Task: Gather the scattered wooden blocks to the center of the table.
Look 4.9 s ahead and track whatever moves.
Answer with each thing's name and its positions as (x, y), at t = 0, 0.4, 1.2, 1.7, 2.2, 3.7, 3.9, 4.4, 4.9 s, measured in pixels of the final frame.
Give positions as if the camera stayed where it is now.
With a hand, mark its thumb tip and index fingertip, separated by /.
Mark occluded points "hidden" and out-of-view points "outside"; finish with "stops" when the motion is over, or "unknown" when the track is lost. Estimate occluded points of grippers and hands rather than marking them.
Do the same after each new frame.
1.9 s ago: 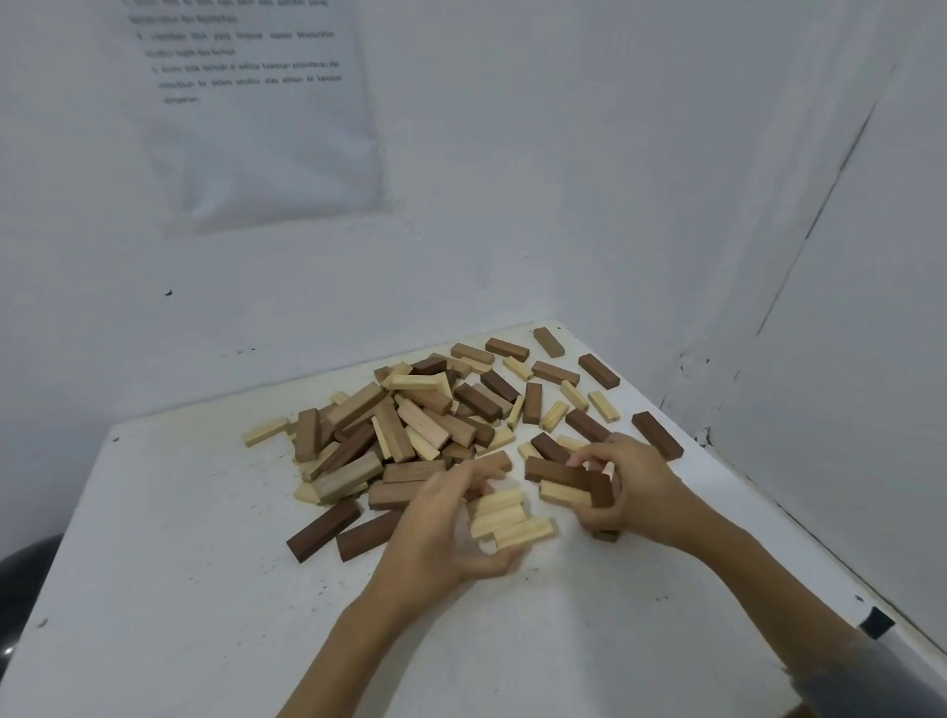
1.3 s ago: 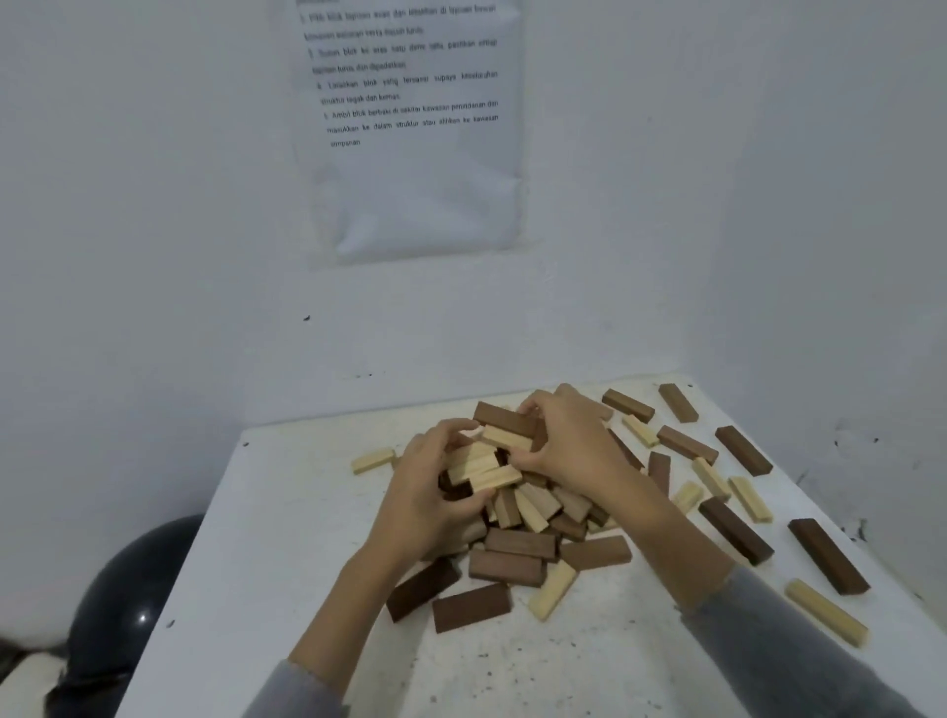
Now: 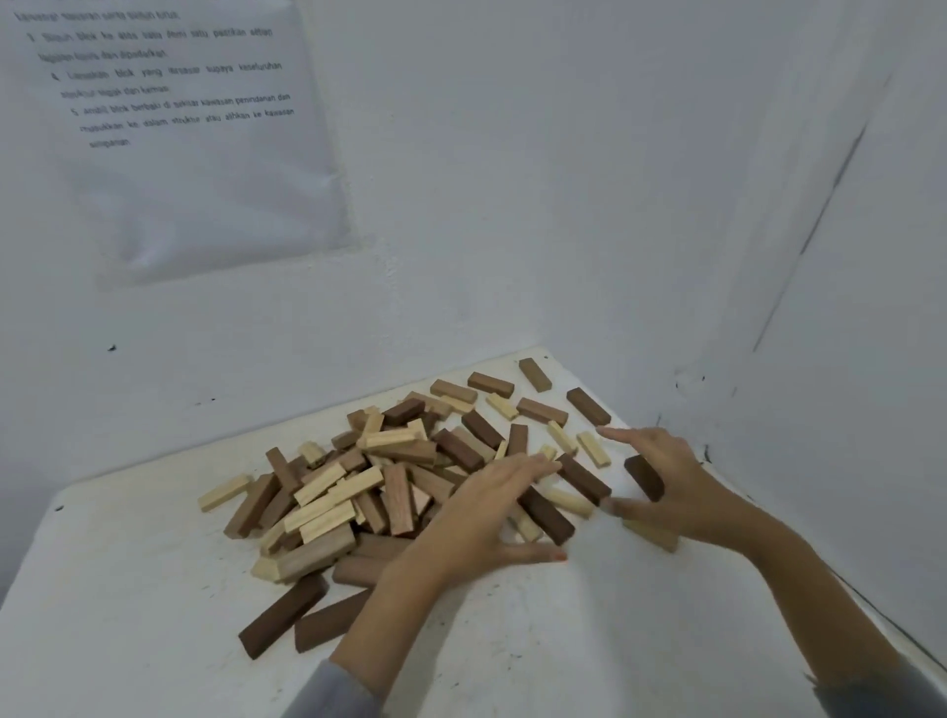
bunch of dark and pale blocks: (540, 517) (550, 530) (545, 526) (539, 526) (439, 482) (374, 476) hidden hidden hidden
bunch of dark and pale blocks: (648, 499) (651, 487) (592, 455) (596, 472) (528, 461) (418, 440) hidden hidden hidden
left hand: (567, 547)/(565, 459) (581, 548)/(572, 483) (575, 528)/(543, 518) (569, 528)/(542, 512) (459, 475)/(445, 466) (345, 428)/(366, 410) (454, 448)/(464, 425) (586, 543)/(548, 432) (585, 480)/(552, 417)
right hand: (597, 505)/(593, 433) (638, 491)/(628, 456) (561, 477)/(584, 420) (572, 488)/(590, 440) (498, 483)/(517, 433) (449, 427)/(425, 411) (531, 430)/(503, 414) (560, 424)/(560, 395) (553, 421)/(552, 402)

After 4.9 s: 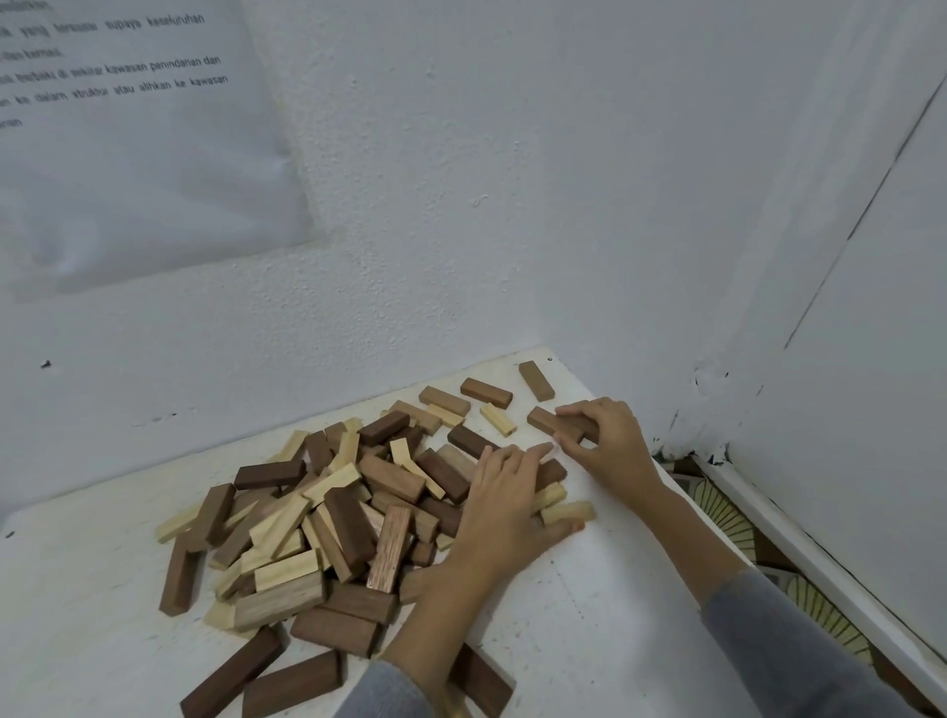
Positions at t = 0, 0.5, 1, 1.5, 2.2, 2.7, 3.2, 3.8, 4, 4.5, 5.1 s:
bunch of brown and pale blocks: (556, 494) (559, 509) (312, 473) (282, 475) hidden hidden hidden hidden hidden hidden hidden
pair of brown wooden blocks: (564, 425) (581, 434) (385, 427) (325, 458) hidden hidden hidden hidden hidden hidden hidden
bunch of tan and pale blocks: (444, 406) (444, 406) (444, 406) (444, 406) (444, 406) (451, 407) (459, 397) (339, 416) (295, 454) (245, 488) hidden
bunch of brown and pale blocks: hidden hidden hidden hidden (488, 400) (491, 390) (506, 386) (396, 415) (352, 444) (311, 476) hidden
left hand: (589, 516)/(553, 438) (584, 535)/(557, 440) (351, 487)/(288, 426) (283, 471)/(270, 434) (426, 400)/(440, 369) (449, 421)/(462, 388) (461, 397)/(466, 367) (352, 426)/(330, 396) (312, 463)/(286, 445) (265, 505)/(248, 460) outside/(158, 542)
right hand: (556, 437)/(555, 415) (578, 441)/(595, 412) (388, 435)/(402, 407) (320, 472)/(311, 428) (490, 407)/(508, 360) (475, 409)/(494, 353) (488, 408)/(508, 360) (375, 435)/(405, 382) (330, 463)/(363, 411) (300, 502)/(323, 432) outside/(282, 539)

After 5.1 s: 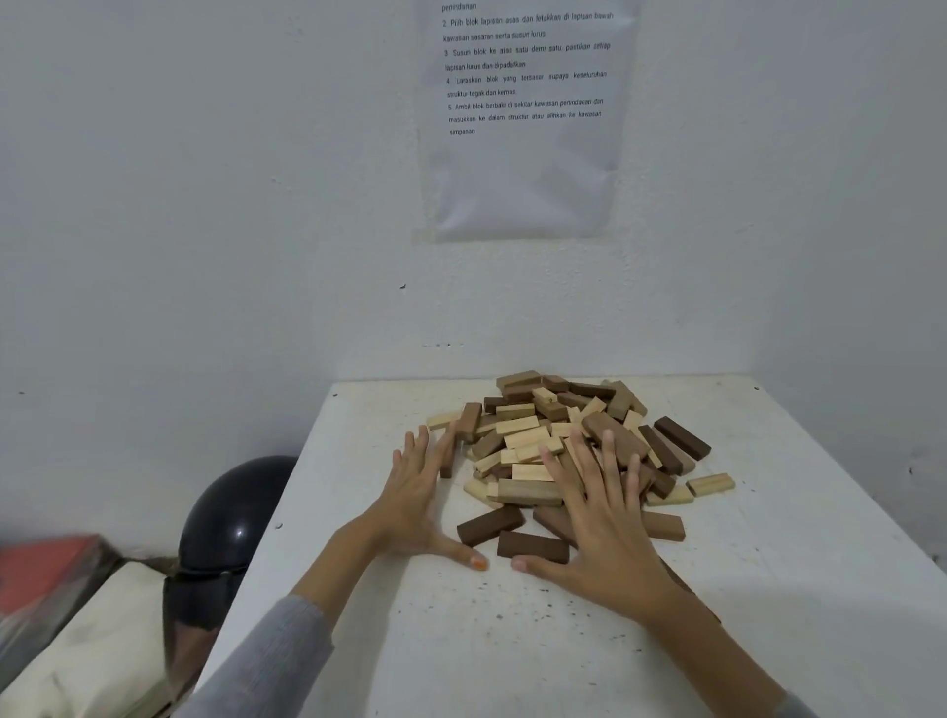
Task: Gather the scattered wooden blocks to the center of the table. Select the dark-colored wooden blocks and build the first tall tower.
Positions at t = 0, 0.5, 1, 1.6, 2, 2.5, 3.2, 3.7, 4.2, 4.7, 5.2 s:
dark brown wooden block: (490, 526) (487, 496) (520, 488) (567, 483) (585, 478) (581, 482) (576, 488) (564, 491) (533, 461) (567, 383) (553, 388)
dark brown wooden block: (533, 548) (529, 532) (560, 521) (623, 508) (641, 497) (643, 500) (641, 524) (658, 519) (652, 455) (644, 365) (622, 346)
medium brown wooden block: hidden hidden hidden hidden hidden hidden hidden hidden (624, 376) (614, 372) (606, 348)
grayish tan wooden block: (530, 491) (530, 491) (555, 481) (606, 475) (616, 470) (625, 477) stops
pile of mixed wooden blocks: (559, 441) (563, 439) (582, 433) (603, 425) (609, 418) (617, 427) stops
left hand: (488, 562)/(449, 421) (497, 525)/(481, 394) (537, 520)/(510, 393) (602, 508)/(539, 392) (623, 500)/(541, 393) (607, 475)/(558, 397) (577, 506)/(586, 476) (559, 506)/(554, 474) (542, 463)/(538, 472) (571, 357)/(579, 367) (554, 364)/(557, 358)
right hand: (505, 553)/(542, 444) (501, 530)/(543, 440) (533, 520)/(560, 434) (597, 513)/(598, 424) (615, 505)/(602, 420) (644, 467)/(634, 421) (620, 545)/(635, 515) (638, 518)/(641, 488) (625, 448)/(617, 457) (619, 367)/(619, 361) (592, 348)/(598, 346)

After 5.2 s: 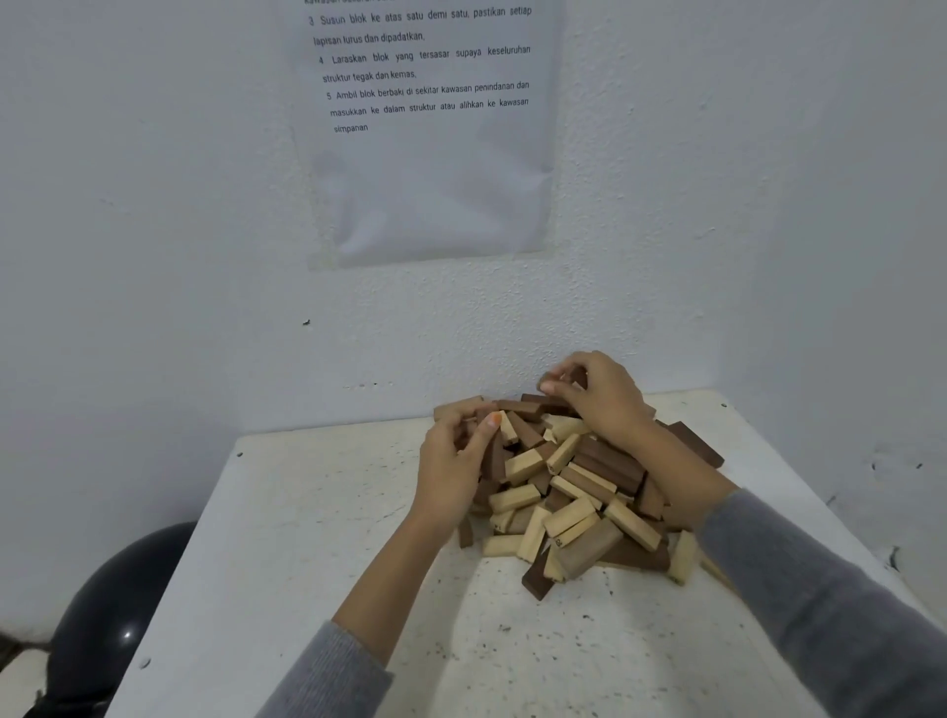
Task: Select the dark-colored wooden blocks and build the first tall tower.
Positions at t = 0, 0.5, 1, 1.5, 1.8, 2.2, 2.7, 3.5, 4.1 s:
dark brown wooden block: (491, 452) (454, 543) outside outside outside outside outside outside outside
dark brown wooden block: (576, 378) (530, 498) (528, 697) outside outside outside outside outside outside
medium brown wooden block: (556, 382) (492, 526) outside outside outside outside outside outside outside
left hand: (494, 413)/(499, 403) (444, 506)/(457, 488) outside/(442, 658) outside outside outside outside outside outside
right hand: (541, 381)/(549, 377) (486, 474)/(480, 471) (489, 670)/(484, 669) (508, 699)/(485, 703) outside/(517, 708) outside/(501, 709) outside/(483, 717) outside outside/(350, 696)

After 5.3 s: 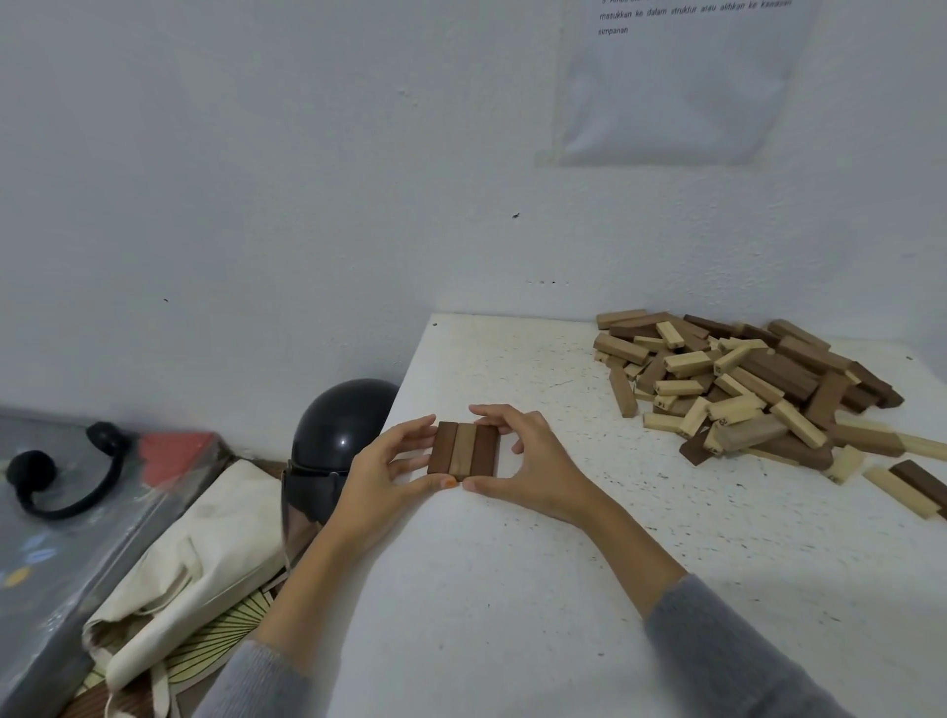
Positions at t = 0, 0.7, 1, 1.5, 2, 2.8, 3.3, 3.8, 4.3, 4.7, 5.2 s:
dark brown wooden block: (697, 447) (697, 447) (697, 447) (697, 447) (691, 449) (682, 453) (684, 444) (665, 344) (666, 312) (665, 325) (662, 330)
grayish tan wooden block: (752, 432) (752, 432) (752, 432) (752, 432) (752, 432) (744, 435) (767, 407) (786, 320) hidden hidden hidden
left hand: (453, 482)/(433, 419) (453, 481)/(433, 416) (453, 479)/(434, 415) (431, 439)/(426, 412) (616, 450)/(636, 443) (704, 457)/(699, 415) (663, 408)/(661, 429) (669, 328)/(665, 328) (667, 298)/(666, 281) (667, 309)/(663, 292) (665, 319)/(660, 301)
right hand: (465, 483)/(472, 406) (465, 481)/(473, 404) (464, 480)/(472, 403) (486, 454)/(488, 408) (666, 457)/(646, 448) (727, 464)/(724, 431) (731, 414)/(733, 391) (743, 318)/(748, 313) (712, 325)/(707, 312) (709, 322)/(702, 304) (720, 330)/(708, 313)

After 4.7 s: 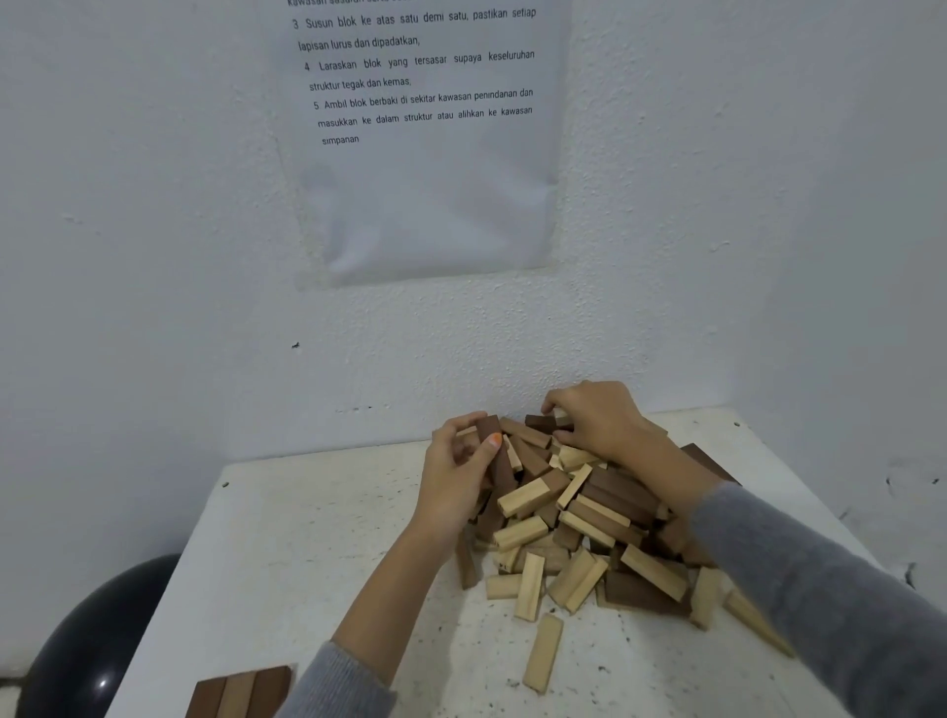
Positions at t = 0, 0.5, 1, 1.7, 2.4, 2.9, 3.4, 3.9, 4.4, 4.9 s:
dark brown wooden block: (496, 452) (494, 458) (486, 468) outside outside outside outside outside outside outside
dark brown wooden block: (547, 423) (549, 425) (519, 428) outside outside outside outside outside outside outside
grayish tan wooden block: hidden hidden (569, 440) outside outside outside outside outside outside outside
left hand: (492, 435)/(487, 411) (493, 447)/(486, 422) (484, 459)/(485, 420) outside/(487, 672) outside outside outside outside outside outside
right hand: (550, 423)/(541, 400) (563, 429)/(549, 409) (525, 445)/(521, 410) (514, 716)/(511, 689) outside outside outside outside outside outside

